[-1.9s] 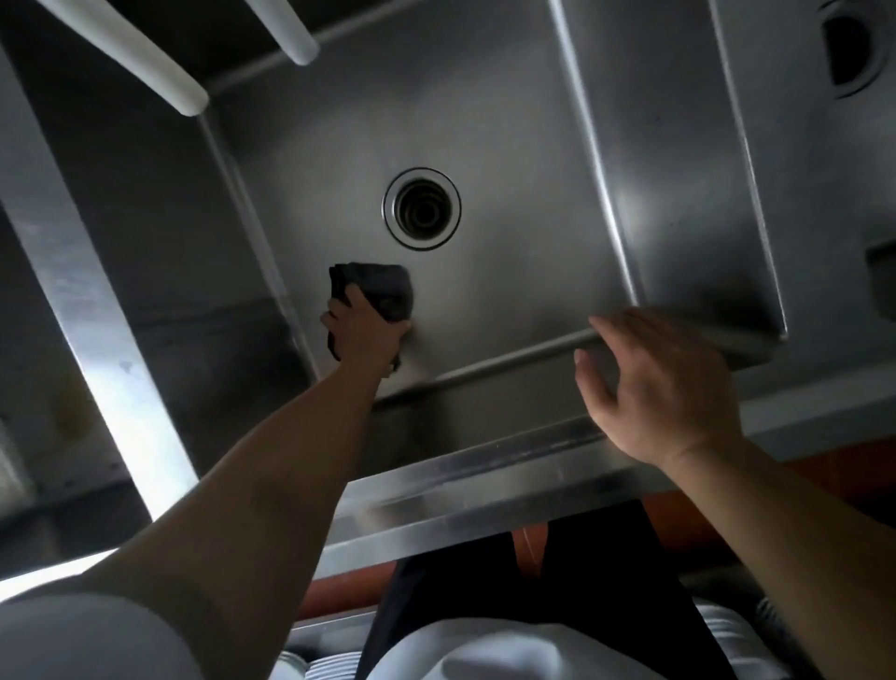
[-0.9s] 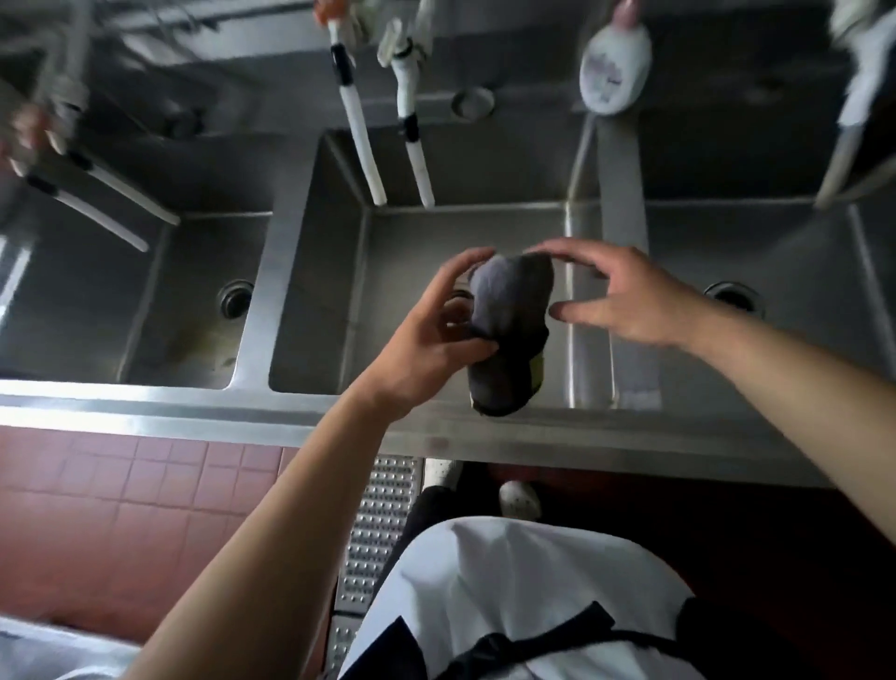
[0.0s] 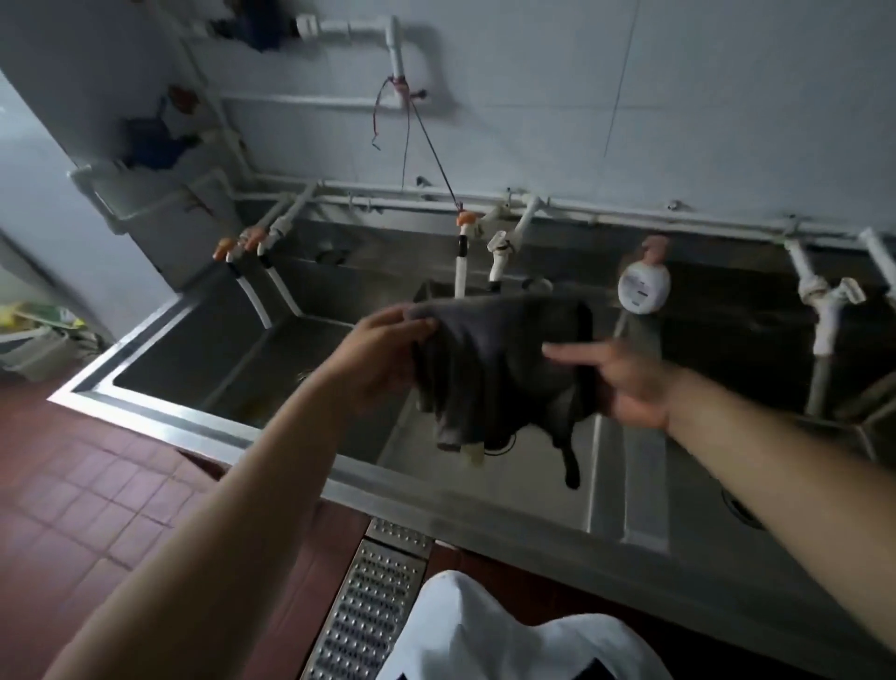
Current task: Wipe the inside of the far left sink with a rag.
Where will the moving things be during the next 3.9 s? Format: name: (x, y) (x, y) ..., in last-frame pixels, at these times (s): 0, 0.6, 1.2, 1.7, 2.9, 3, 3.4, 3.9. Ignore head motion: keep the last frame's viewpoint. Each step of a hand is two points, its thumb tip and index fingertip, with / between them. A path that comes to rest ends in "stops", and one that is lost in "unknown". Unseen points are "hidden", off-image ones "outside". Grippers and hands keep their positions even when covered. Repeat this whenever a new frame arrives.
dark gray rag with yellow trim: (504, 369) (474, 442) (354, 454) (301, 383) (121, 341) (127, 342) (129, 360) (313, 360)
left hand: (434, 332)/(445, 321) (406, 419)/(419, 415) (337, 414)/(357, 418) (160, 466)/(173, 446) (26, 417)/(64, 389) (17, 402)/(56, 384) (98, 340)/(114, 325) (178, 343)/(177, 313)
right hand: (542, 358)/(521, 349) (502, 404)/(493, 402) (353, 436)/(351, 426) (307, 397)/(308, 380) (115, 349)/(125, 339) (123, 345)/(134, 337) (129, 368)/(129, 359) (314, 355)/(320, 355)

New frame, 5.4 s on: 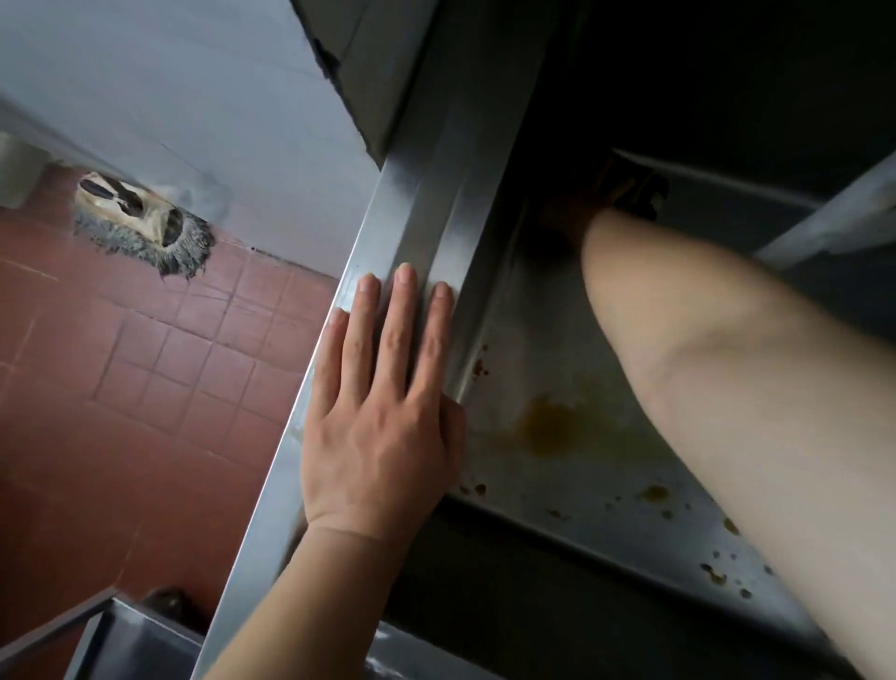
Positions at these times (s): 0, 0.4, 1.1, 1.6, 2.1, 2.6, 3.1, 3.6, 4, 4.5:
dark gray rag with yellow trim: (627, 189) (524, 388) (548, 513) (571, 497) (598, 325) (589, 493) (755, 374) (871, 340) (766, 575) (890, 339)
left hand: (440, 384)/(432, 284) (442, 388)/(430, 283) (476, 451)/(520, 392) (532, 531)/(579, 505) (566, 375)/(607, 327) (536, 493)/(584, 520) (730, 425)/(768, 398) (850, 417)/(886, 378) (692, 595)/(738, 602) outside
right hand: (539, 193)/(588, 163) (493, 443)/(483, 387) (576, 566)/(589, 499) (751, 656)/(764, 606) (772, 663)/(771, 611) (772, 655)/(796, 571) outside outside outside outside

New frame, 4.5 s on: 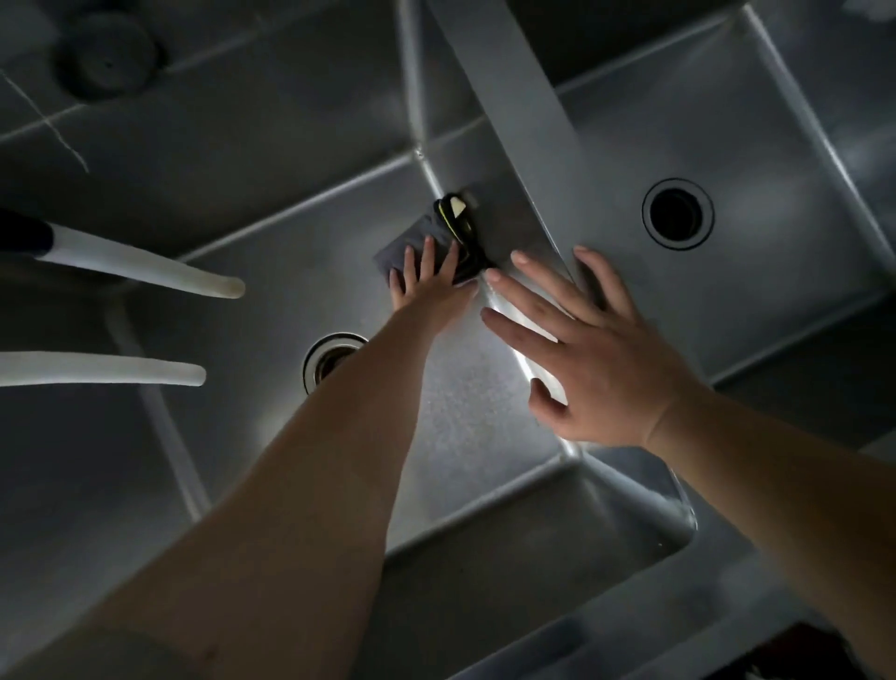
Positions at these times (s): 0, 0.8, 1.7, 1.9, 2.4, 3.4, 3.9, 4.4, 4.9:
dark gray rag with yellow trim: (434, 244) (392, 485) (409, 448) (346, 493) (233, 515) (336, 455) (337, 276) (473, 468) (308, 516)
left hand: (474, 280)/(453, 244) (384, 541)/(403, 497) (405, 523)/(422, 469) (347, 556)/(354, 506) (285, 533)/(230, 532) (302, 493)/(330, 440) (338, 318)/(337, 272) (445, 505)/(492, 481) (281, 543)/(324, 509)
right hand: (535, 373)/(496, 303) (474, 550)/(490, 479) (476, 557)/(486, 489) stops

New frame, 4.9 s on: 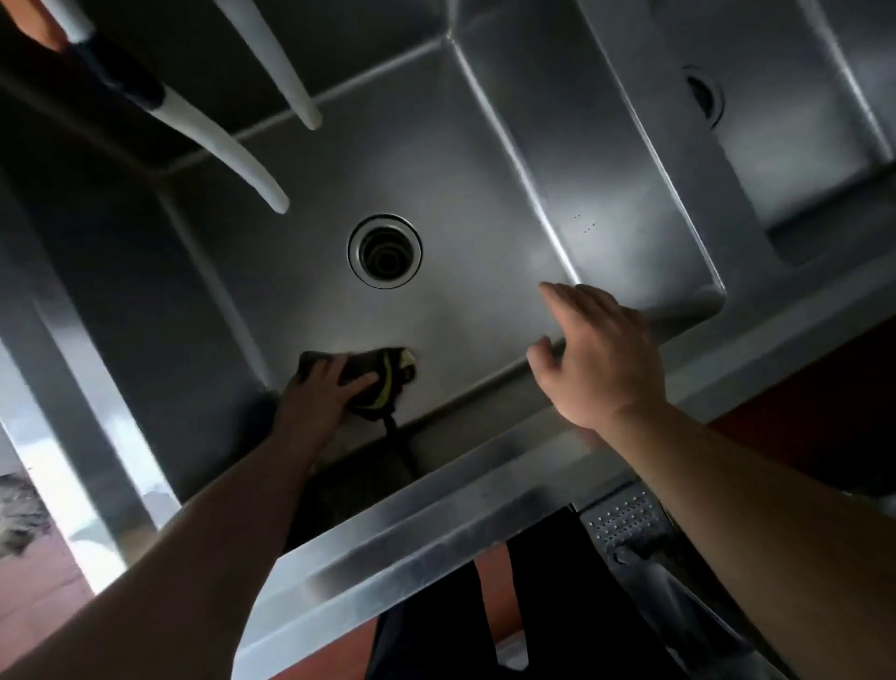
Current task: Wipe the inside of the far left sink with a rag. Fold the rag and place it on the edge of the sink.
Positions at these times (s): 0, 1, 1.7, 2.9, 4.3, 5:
dark gray rag with yellow trim: (361, 379) (682, 526) (706, 386) (318, 585) outside outside
left hand: (338, 402)/(375, 373) (630, 604)/(615, 520) outside outside outside outside/(600, 672)
right hand: (545, 339)/(547, 293) (699, 492)/(692, 479) (677, 454)/(643, 348) (285, 662)/(278, 578) outside outside/(866, 613)

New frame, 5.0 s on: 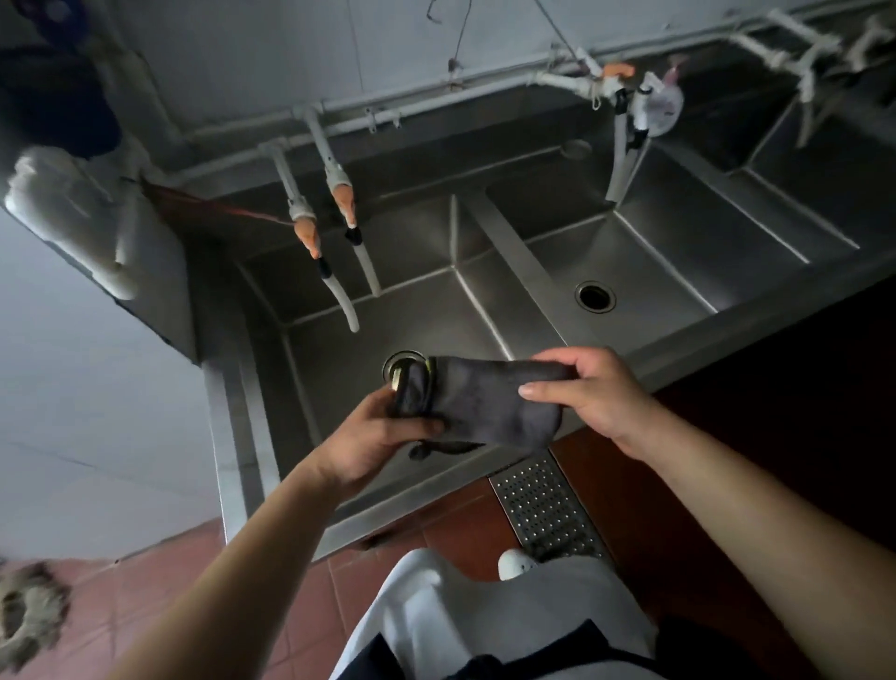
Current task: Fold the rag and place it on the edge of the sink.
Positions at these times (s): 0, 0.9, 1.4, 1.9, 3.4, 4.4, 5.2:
dark gray rag with yellow trim: (480, 402) outside outside outside outside (829, 281) (253, 471)
left hand: (445, 435)/(450, 401) (805, 383)/(835, 367) outside outside outside (708, 397)/(689, 387) (276, 539)/(242, 538)
right hand: (522, 396)/(517, 371) (895, 411)/(895, 378) outside outside outside (701, 303)/(641, 276) (285, 431)/(239, 430)

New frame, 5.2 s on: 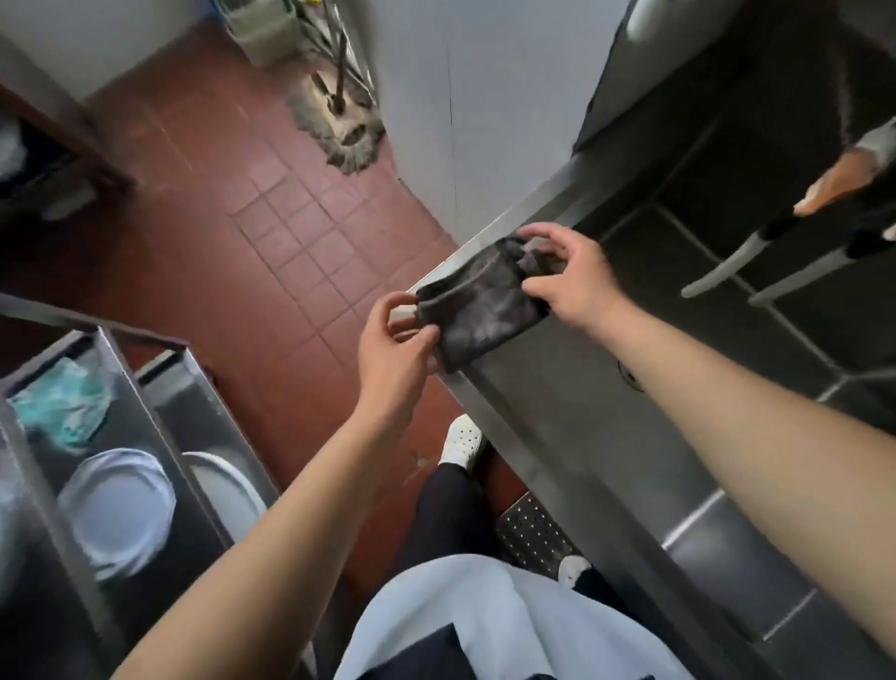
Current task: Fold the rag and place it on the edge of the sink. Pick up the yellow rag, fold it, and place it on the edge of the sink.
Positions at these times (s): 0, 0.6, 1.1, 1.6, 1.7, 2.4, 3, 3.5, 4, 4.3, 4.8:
dark gray rag with yellow trim: (480, 303) (454, 256) (617, 432) hidden hidden hidden hidden hidden hidden hidden hidden
left hand: (432, 334)/(423, 304) (454, 301)/(430, 251) outside outside outside unknown
right hand: (534, 289)/(519, 241) (524, 293)/(556, 256) outside outside outside unknown

